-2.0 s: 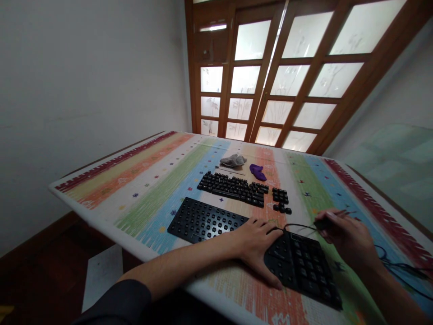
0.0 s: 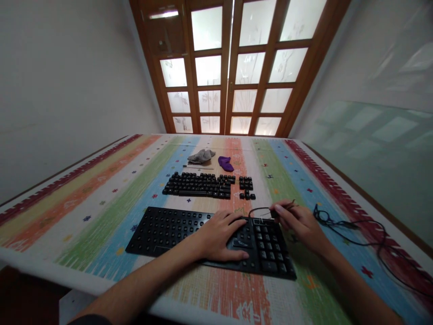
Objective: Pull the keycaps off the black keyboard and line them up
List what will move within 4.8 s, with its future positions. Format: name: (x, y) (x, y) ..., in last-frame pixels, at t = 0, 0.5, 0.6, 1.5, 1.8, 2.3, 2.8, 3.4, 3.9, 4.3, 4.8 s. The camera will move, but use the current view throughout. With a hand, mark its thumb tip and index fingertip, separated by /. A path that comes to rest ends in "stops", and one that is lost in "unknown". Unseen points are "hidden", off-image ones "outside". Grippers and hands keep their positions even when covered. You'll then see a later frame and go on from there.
keycap puller: (279, 211) (277, 216) (277, 216) (269, 221) (270, 221) (273, 218) (271, 211) (270, 217) (267, 209) (271, 208) (275, 212)
left hand: (249, 261)/(250, 225) (254, 250)/(256, 228) (258, 245)/(259, 230) (260, 233)/(260, 227) (261, 234)/(259, 229) (261, 236)/(259, 229) (259, 233)/(260, 228) (259, 236)/(260, 229) (260, 234)/(260, 226) (262, 234)/(260, 227) (266, 234)/(263, 222)
right hand: (274, 206)/(275, 223) (272, 214)/(272, 229) (270, 215)/(272, 232) (262, 225)/(260, 228) (263, 226)/(261, 228) (263, 223)/(263, 228) (263, 215)/(263, 221) (263, 225)/(261, 227) (260, 214)/(260, 218) (265, 208)/(266, 219) (273, 208)/(272, 213)

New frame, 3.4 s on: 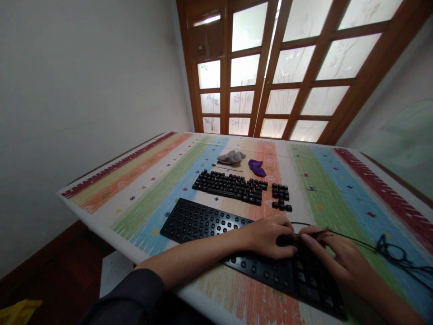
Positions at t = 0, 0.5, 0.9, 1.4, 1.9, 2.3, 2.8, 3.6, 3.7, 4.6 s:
keycap puller: (314, 234) (311, 225) (315, 224) (321, 229) (330, 229) (339, 227) (332, 224) (339, 223) (338, 223) (339, 233)
black keycap: hidden hidden hidden hidden (301, 232) (303, 228) (299, 223) (298, 187) (297, 187) (297, 190)
left hand: (296, 253)/(297, 245) (297, 251)/(296, 241) (299, 251)/(297, 242) (307, 253)/(302, 238) (312, 247)/(306, 232) (313, 240)/(311, 223) (310, 233)/(305, 223) (299, 191)/(302, 188) (298, 191)/(300, 188) (303, 223)/(310, 227)
right hand: (304, 241)/(300, 243) (301, 228)/(299, 232) (307, 223)/(306, 235) (320, 225)/(316, 230) (337, 225)/(321, 225) (342, 222)/(329, 223) (339, 217)/(327, 219) (346, 216)/(330, 221) (347, 218)/(331, 222) (329, 233)/(324, 243)

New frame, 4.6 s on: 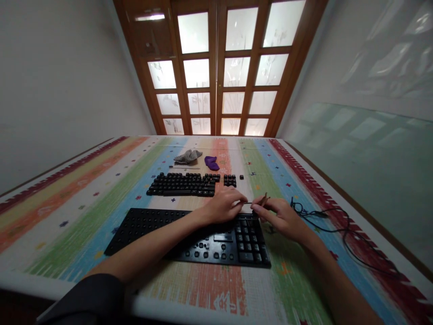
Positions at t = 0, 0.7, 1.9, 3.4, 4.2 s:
keycap puller: (259, 205) (250, 209) (258, 201) (274, 190) (274, 189)
black keycap: hidden hidden (240, 211) (252, 187) (250, 176)
left hand: (241, 204)/(247, 205) (243, 226)/(244, 221) (247, 217)/(245, 209) (257, 195)/(255, 185) (251, 179)/(251, 176)
right hand: (252, 206)/(252, 215) (244, 215)/(244, 220) (256, 197)/(257, 204) (279, 186)/(272, 185) (279, 184)/(272, 185)

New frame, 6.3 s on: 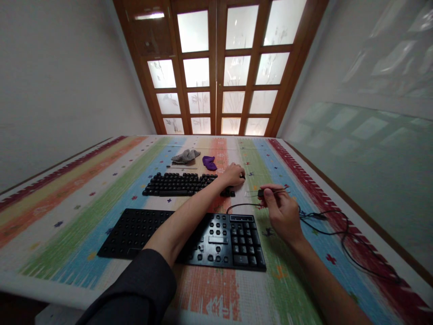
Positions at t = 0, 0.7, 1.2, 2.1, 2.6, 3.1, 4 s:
keycap puller: (263, 194) (259, 197) (251, 204) (256, 211) (260, 212) (259, 216) (251, 216)
left hand: (243, 180)/(243, 177) (242, 184)/(244, 182) (231, 215)/(236, 214) (231, 223)/(235, 218) (243, 227)/(247, 224) (248, 232)/(248, 224) (247, 231)/(248, 223)
right hand: (265, 189)/(260, 191) (259, 192)/(257, 193) (251, 199)/(249, 203) (252, 207)/(251, 214) (256, 209)/(257, 222) (253, 218)/(256, 227) (247, 220)/(247, 223)

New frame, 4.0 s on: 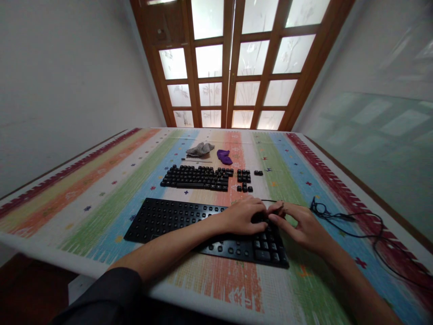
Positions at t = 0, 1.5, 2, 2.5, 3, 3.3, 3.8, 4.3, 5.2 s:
keycap puller: (274, 212) (287, 201) (302, 195) (304, 193) (302, 191) (300, 192) (299, 192) (297, 196) (286, 212)
black keycap: hidden (270, 214) (277, 195) (278, 191) (275, 172) (265, 173) stops
left hand: (267, 227)/(268, 219) (274, 221)/(271, 216) (284, 204)/(278, 191) (281, 197)/(282, 192) (274, 176)/(276, 171) (266, 177)/(268, 174) (267, 177)/(267, 170) (265, 177)/(267, 170) (274, 226)/(276, 222)
right hand: (270, 216)/(269, 218) (284, 192)/(277, 200) (312, 191)/(298, 191) (314, 187)/(302, 189) (310, 185)/(301, 187) (307, 186)/(298, 188) (305, 186)/(297, 190) (301, 188)/(293, 195) (281, 215)/(283, 226)

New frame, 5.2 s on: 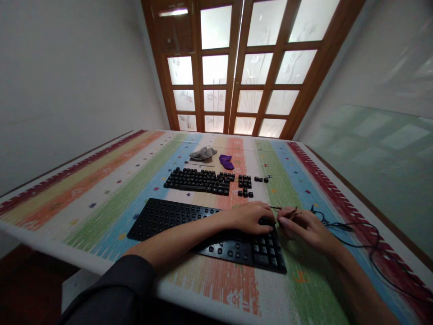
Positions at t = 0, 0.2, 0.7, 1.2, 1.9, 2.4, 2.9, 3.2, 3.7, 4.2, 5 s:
keycap puller: (286, 218) (284, 215) (290, 205) (296, 207) (309, 204) (312, 202) (310, 200) (306, 200) (276, 217) (271, 218) (272, 210)
black keycap: hidden hidden hidden (278, 209) (286, 200) (282, 176) (272, 177) (273, 178) stops
left hand: (273, 231)/(275, 228) (273, 230)/(275, 227) (279, 234)/(278, 228) (283, 216)/(284, 205) (290, 208)/(285, 200) (281, 183)/(281, 179) (274, 183)/(274, 176) (274, 183)/(272, 172) (253, 221)/(253, 221) (248, 235)/(255, 230) (255, 236)/(257, 227)
right hand: (281, 221)/(282, 232) (278, 219)/(279, 227) (286, 200)/(283, 211) (300, 200)/(293, 202) (318, 194)/(305, 200) (319, 195)/(305, 198) (316, 195)/(304, 200) (312, 195)/(300, 200) (270, 214)/(267, 225) (261, 222)/(259, 228) (267, 204)/(264, 215)

